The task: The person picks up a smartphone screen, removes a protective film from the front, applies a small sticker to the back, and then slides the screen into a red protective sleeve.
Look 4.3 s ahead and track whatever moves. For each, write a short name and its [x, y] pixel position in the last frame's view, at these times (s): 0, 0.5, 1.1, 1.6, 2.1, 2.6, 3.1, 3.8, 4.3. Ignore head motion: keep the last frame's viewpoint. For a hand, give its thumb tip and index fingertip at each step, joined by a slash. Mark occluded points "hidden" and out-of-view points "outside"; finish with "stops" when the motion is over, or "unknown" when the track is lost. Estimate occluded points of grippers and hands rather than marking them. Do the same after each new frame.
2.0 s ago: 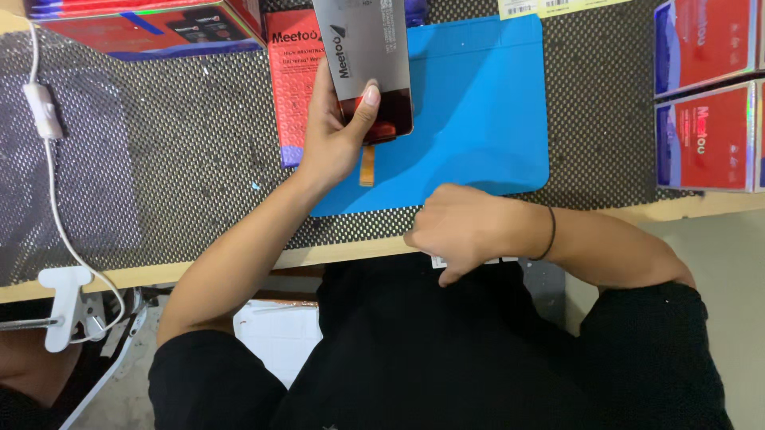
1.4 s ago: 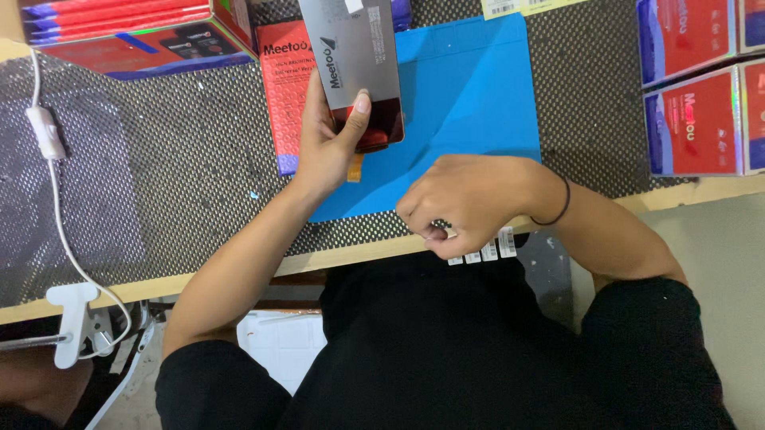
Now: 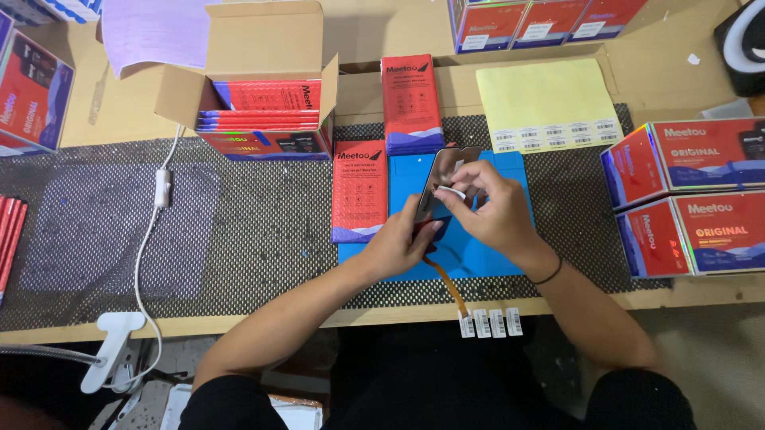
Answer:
phone screen with orange flex cable: [442, 193] [435, 190] [441, 197] [459, 172] [467, 156] [524, 116] [520, 117] [450, 140] hidden
small white barcode sticker: [451, 191] [436, 186] [440, 194] [463, 165] [472, 148] [539, 109] [535, 112] hidden hidden
red Meetoo protective sleeve: [359, 191] [359, 191] [359, 191] [369, 185] [367, 185] [407, 180] [418, 186] [414, 178] [416, 177]
left hand: [438, 226]/[437, 207] [434, 219]/[430, 203] [440, 230]/[436, 215] [387, 174]/[364, 156] [391, 203]/[350, 165] [407, 217]/[399, 164] [414, 220]/[419, 173] [414, 212]/[411, 165] [423, 205]/[404, 153]
right hand: [442, 190]/[457, 177] [449, 181]/[468, 158] [441, 195]/[445, 175] [472, 167]/[503, 111] [483, 153]/[520, 109] [546, 117]/[603, 96] [539, 127]/[598, 101] [464, 170]/[467, 140] [451, 177]/[450, 154]

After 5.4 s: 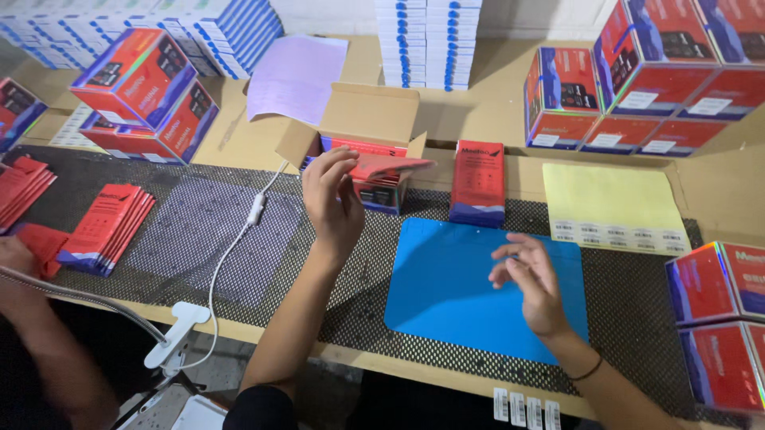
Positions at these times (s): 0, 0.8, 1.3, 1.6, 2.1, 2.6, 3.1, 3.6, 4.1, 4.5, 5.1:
red Meetoo protective sleeve: [377, 165] [368, 159] [383, 173] [386, 169] [395, 171] hidden hidden hidden hidden hidden hidden
red Meetoo protective sleeve: [478, 179] [478, 179] [478, 179] [478, 179] [478, 179] [478, 179] [478, 179] [477, 182] [511, 228] [493, 243] [473, 251]
left hand: [346, 172]/[356, 164] [345, 155]/[363, 151] [382, 168]/[369, 169] [385, 168]/[368, 168] [388, 171]/[388, 153] [484, 287]/[478, 281] [463, 219]/[454, 217] [454, 204]/[450, 203] [457, 233]/[465, 227] [499, 291]/[478, 207] [458, 272]/[483, 224]
right hand: [512, 261]/[509, 238] [516, 256]/[505, 240] [520, 255]/[512, 239] [522, 254]/[516, 238] [516, 255]/[508, 241] [486, 269]/[479, 262] [488, 271]/[483, 259] [491, 268]/[486, 257] [561, 231]/[577, 209] [515, 260]/[526, 240] [499, 263]/[494, 253]

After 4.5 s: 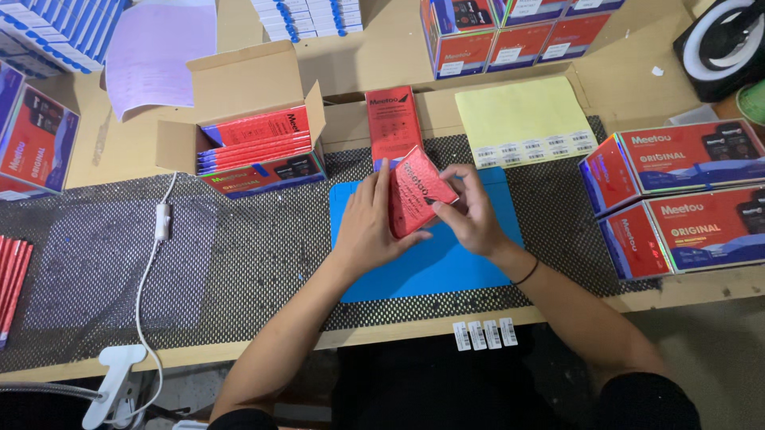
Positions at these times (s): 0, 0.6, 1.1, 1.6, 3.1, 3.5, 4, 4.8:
red Meetoo protective sleeve: [415, 191] [397, 204] [400, 200] [393, 203] [366, 209] stops
phone screen with orange flex cable: hidden hidden [441, 178] [495, 151] [402, 161] [420, 146] stops
left hand: [429, 238]/[386, 159] [389, 229]/[397, 175] [398, 230]/[397, 167] [401, 245]/[390, 185] [406, 226]/[396, 196] [424, 222]/[424, 223] [408, 221]/[418, 226] [404, 219]/[418, 229]
right hand: [439, 202]/[446, 179] [425, 209]/[419, 200] [445, 181]/[443, 189] [556, 127]/[540, 133] [435, 206]/[427, 190] [440, 196]/[433, 179] stops

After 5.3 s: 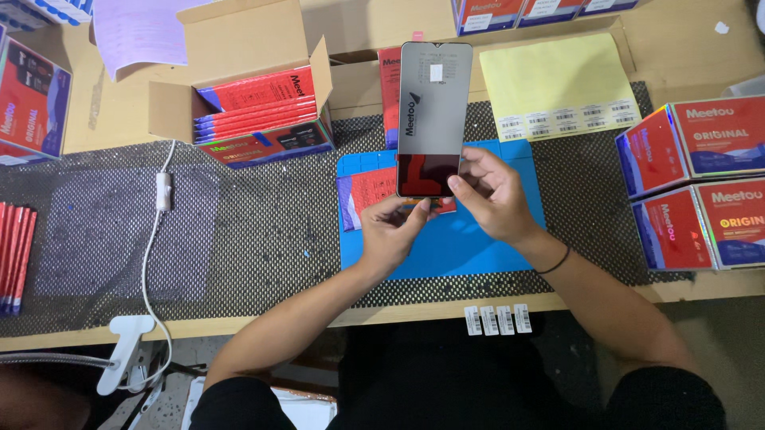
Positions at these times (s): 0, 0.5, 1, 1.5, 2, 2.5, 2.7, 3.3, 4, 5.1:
phone screen with orange flex cable: [433, 119] [429, 123] [436, 113] [454, 97] [480, 84] [493, 77] [491, 77] [445, 105] [417, 148] [412, 202]
left hand: [430, 201]/[429, 201] [438, 202]/[431, 195] [412, 197]/[432, 195] [431, 209]/[449, 194] [458, 228]/[472, 220] [469, 260]/[462, 250] [467, 260]/[466, 251] [448, 242]/[447, 228] [422, 217]/[438, 216] [424, 223]/[421, 214]
right hand: [457, 180]/[452, 156] [448, 181]/[444, 157] [465, 174]/[462, 149] [475, 161]/[472, 136] [499, 143]/[494, 119] [502, 134]/[500, 108] [500, 135]/[498, 111] [469, 164]/[465, 143] [452, 185]/[437, 164] [447, 199]/[413, 206]

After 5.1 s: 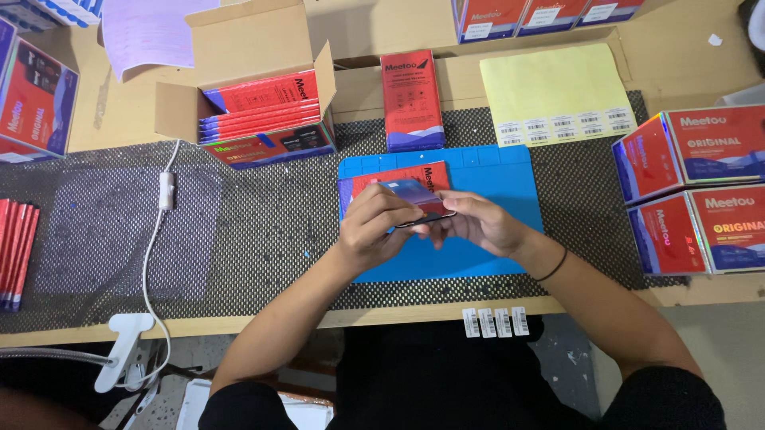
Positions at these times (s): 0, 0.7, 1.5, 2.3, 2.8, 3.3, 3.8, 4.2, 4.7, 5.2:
phone screen with orange flex cable: [415, 203] [416, 200] [398, 183] [431, 141] [458, 196] [433, 179] [419, 158] [419, 156] [420, 154] [412, 150]
clear printed protective film: hidden hidden hidden [431, 141] [458, 196] [434, 185] [425, 182] [426, 181] [433, 180] [436, 181]
left hand: [427, 222]/[424, 214] [427, 222]/[420, 214] [370, 204]/[372, 186] [390, 176]/[378, 165] [465, 248]/[452, 211] [448, 224]/[436, 190] [433, 208]/[415, 182] [435, 211]/[416, 187] [436, 212]/[416, 185] [431, 205]/[410, 175]
right hand: [449, 201]/[415, 208] [449, 200]/[422, 212] [433, 200]/[447, 165] [491, 139]/[500, 131] [488, 148]/[492, 146] [453, 186]/[452, 182] [456, 190]/[457, 191] [462, 189]/[465, 189] [475, 183]/[476, 182] [479, 182]/[480, 182]

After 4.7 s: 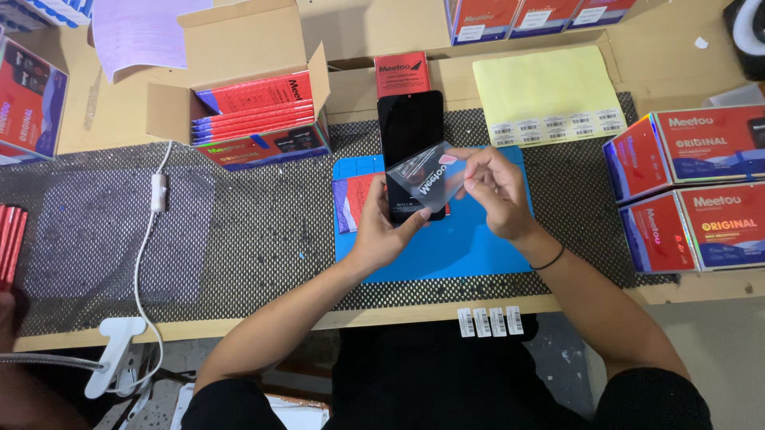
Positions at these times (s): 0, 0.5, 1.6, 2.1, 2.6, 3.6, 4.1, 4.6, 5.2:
phone screen with orange flex cable: [414, 153] [405, 148] [405, 144] [407, 141] [409, 139] [410, 138] [409, 138] [408, 153] [433, 149]
clear printed protective film: [427, 178] [429, 179] [459, 180] [459, 179] [459, 180] [461, 183] [460, 181] [458, 185] [487, 163]
left hand: [429, 211]/[410, 183] [424, 203]/[404, 174] [421, 203]/[398, 168] [423, 203]/[397, 163] [419, 207]/[394, 169] [420, 205]/[400, 165] [420, 209]/[400, 171] [402, 198]/[392, 176] [385, 201]/[408, 186]
right hand: [468, 181]/[469, 180] [472, 180]/[473, 181] [523, 156]/[528, 156] [529, 153]/[533, 150] [529, 154]/[534, 149] [524, 155]/[528, 148] [522, 156]/[526, 149] [520, 156]/[524, 150] [507, 158]/[504, 156]

